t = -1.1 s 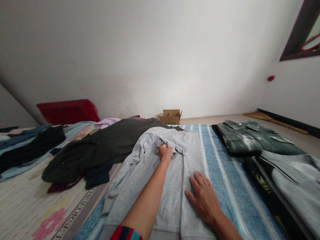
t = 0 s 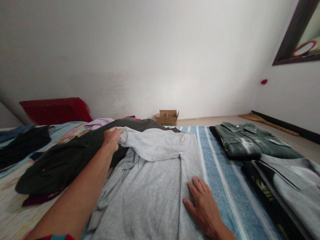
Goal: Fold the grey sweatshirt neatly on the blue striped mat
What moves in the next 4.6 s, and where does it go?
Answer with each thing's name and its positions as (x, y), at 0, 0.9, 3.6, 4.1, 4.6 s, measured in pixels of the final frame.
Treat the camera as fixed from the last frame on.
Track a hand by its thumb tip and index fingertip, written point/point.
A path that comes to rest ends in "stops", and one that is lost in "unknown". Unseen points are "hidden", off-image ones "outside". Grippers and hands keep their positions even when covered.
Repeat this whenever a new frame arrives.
right hand: (187, 199)/(187, 183) (187, 199)/(187, 183) (187, 122)/(190, 119) (202, 181)/(205, 175) (206, 207)/(204, 206)

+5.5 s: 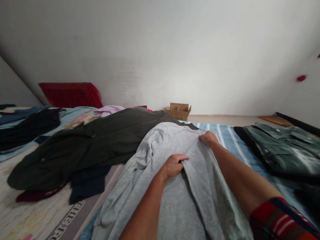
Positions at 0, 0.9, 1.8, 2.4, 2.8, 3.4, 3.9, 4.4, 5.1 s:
grey sweatshirt: (173, 181) (174, 181) (180, 195) (181, 205) (182, 206) (181, 207) (182, 212) (181, 214) (184, 209)
left hand: (182, 166)/(191, 160) (203, 172)/(195, 157) (200, 169)/(195, 155) (192, 174)/(184, 167) (186, 177)/(185, 167) (207, 202)/(208, 184) (213, 217)/(212, 196) (215, 220)/(207, 198) (211, 220)/(206, 198)
right hand: (200, 136)/(203, 137) (196, 137)/(195, 136) (225, 183)/(219, 184) (237, 217)/(226, 208) (234, 223)/(229, 217) (229, 229)/(226, 210) outside/(228, 227) outside outside/(216, 213)

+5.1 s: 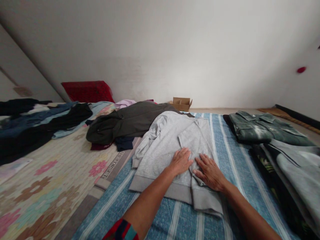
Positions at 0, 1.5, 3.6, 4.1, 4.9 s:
grey sweatshirt: (178, 157) (176, 158) (179, 140) (186, 145) (189, 145)
left hand: (192, 161)/(191, 153) (142, 166)/(142, 161) unknown
right hand: (193, 171)/(196, 159) (195, 173)/(197, 161) (214, 99)/(214, 97) (236, 112)/(232, 114) (249, 114)/(246, 113)

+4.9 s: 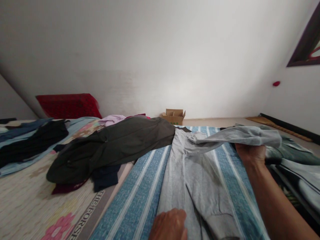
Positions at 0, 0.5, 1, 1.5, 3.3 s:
grey sweatshirt: (199, 181) (198, 183) (199, 186) (206, 202) (206, 202)
left hand: (178, 233)/(183, 230) outside/(187, 235) outside/(188, 238) (168, 216)/(167, 209) (167, 238)/(164, 235)
right hand: (259, 132)/(256, 131) (266, 137)/(261, 136) (243, 146)/(242, 147) (222, 176)/(222, 168) outside

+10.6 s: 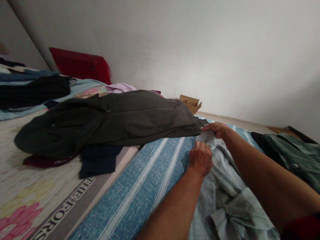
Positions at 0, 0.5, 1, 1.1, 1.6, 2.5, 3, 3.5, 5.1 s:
grey sweatshirt: (225, 190) (224, 189) (222, 188) (221, 188) (217, 191) (217, 193) (219, 192) (217, 197) (219, 204)
left hand: (207, 153)/(208, 152) (206, 153)/(207, 152) (200, 144)/(197, 140) (197, 145)/(195, 140) (198, 147)/(201, 144) (203, 148)/(197, 141) (203, 142)/(202, 136) (207, 140)/(203, 134) (217, 153)/(212, 144)

